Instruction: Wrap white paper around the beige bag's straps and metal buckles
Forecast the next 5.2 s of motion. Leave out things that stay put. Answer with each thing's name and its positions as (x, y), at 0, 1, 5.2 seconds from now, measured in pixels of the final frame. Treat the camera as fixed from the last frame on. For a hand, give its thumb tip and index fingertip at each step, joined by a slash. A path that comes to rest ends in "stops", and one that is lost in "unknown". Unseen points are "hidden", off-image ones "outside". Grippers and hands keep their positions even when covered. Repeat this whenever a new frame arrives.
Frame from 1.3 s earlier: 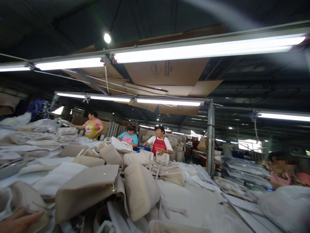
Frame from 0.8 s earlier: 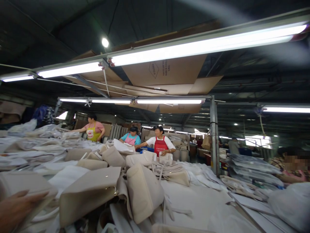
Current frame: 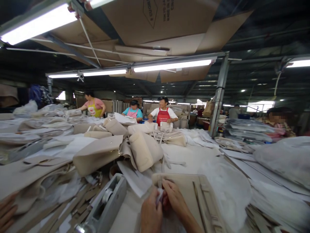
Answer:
white paper sheet: (159, 196) (159, 209) hidden
beige bag strap with buckle: (160, 188) (159, 199) hidden
left hand: (160, 204)/(163, 200) (161, 193)/(161, 198) unknown
right hand: (161, 181)/(161, 191) (162, 188)/(159, 187) outside

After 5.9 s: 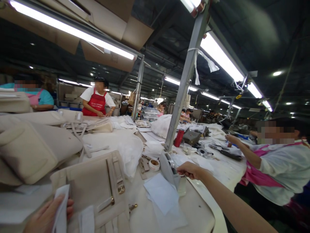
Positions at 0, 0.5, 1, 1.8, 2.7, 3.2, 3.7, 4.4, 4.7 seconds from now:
white paper sheet: (61, 208) (54, 218) (55, 220) (53, 220) (56, 222) (54, 221) (54, 220) (52, 225) (51, 226)
beige bag strap with buckle: (62, 199) (55, 207) (55, 208) (53, 205) (57, 205) (54, 205) (52, 208) (55, 204) (54, 203)
piece of clear tape: (176, 170) (185, 186) (102, 197) (57, 198) hidden hidden hidden hidden hidden
left hand: (67, 197)/(64, 201) (66, 195)/(62, 202) (60, 192)/(61, 206) (47, 194)/(64, 202) (54, 196)/(66, 203) (54, 194)/(66, 209) (56, 199)/(62, 205) (63, 192)/(64, 199) (61, 195)/(63, 201)
right hand: (176, 167)/(181, 172) (187, 189)/(193, 194) (101, 204)/(111, 203) (59, 198)/(69, 195) (61, 201)/(66, 199) (50, 207)/(49, 205) (50, 206)/(52, 200) (55, 188)/(45, 198) (40, 207)/(44, 201)

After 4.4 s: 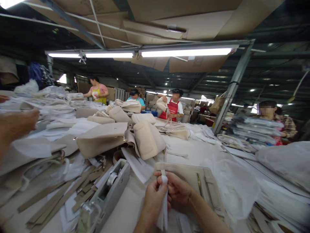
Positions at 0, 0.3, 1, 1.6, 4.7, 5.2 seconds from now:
beige bag strap with buckle: (164, 184) (164, 184) (168, 191) (164, 190) hidden hidden
left hand: (170, 179)/(167, 184) (168, 181)/(167, 186) (168, 189)/(175, 192) (169, 196)/(173, 198) unknown
right hand: (167, 173)/(158, 175) (159, 181)/(156, 176) (174, 194)/(168, 186) (164, 202)/(169, 199) outside unknown

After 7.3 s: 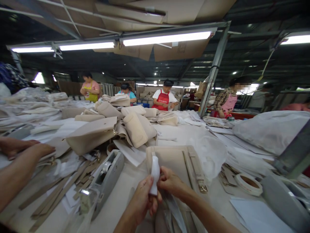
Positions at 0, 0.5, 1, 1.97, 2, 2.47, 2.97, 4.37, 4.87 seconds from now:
white paper sheet: (155, 175) (153, 173) (153, 171) (154, 167) stops
beige bag strap with buckle: (155, 170) (153, 168) (153, 166) (154, 162) stops
beige bag strap with buckle: (198, 172) (198, 172) (198, 172) (198, 172) (198, 172) (197, 171) (195, 164) (190, 170) (190, 163)
left hand: (154, 176)/(160, 180) (153, 175)/(157, 176) (152, 175)/(140, 170) (154, 181)/(154, 170) (155, 182)/(156, 171) (144, 171)/(142, 166) (205, 165)/(196, 169) (198, 164)/(195, 171) (196, 165)/(191, 170)
right hand: (157, 186)/(155, 179) (156, 183)/(158, 181) (155, 183)/(150, 179) (152, 169)/(157, 175) (153, 170)/(158, 175) (201, 173)/(200, 177) (198, 178)/(196, 176) unknown

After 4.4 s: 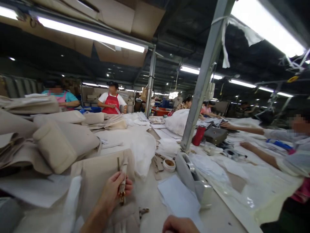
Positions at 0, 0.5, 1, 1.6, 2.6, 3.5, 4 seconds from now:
white paper sheet: hidden (163, 136) (164, 148) (145, 175) (130, 177) stops
beige bag strap with buckle: (123, 179) (125, 170) (124, 173) (124, 176) (125, 175) (127, 177) (127, 177)

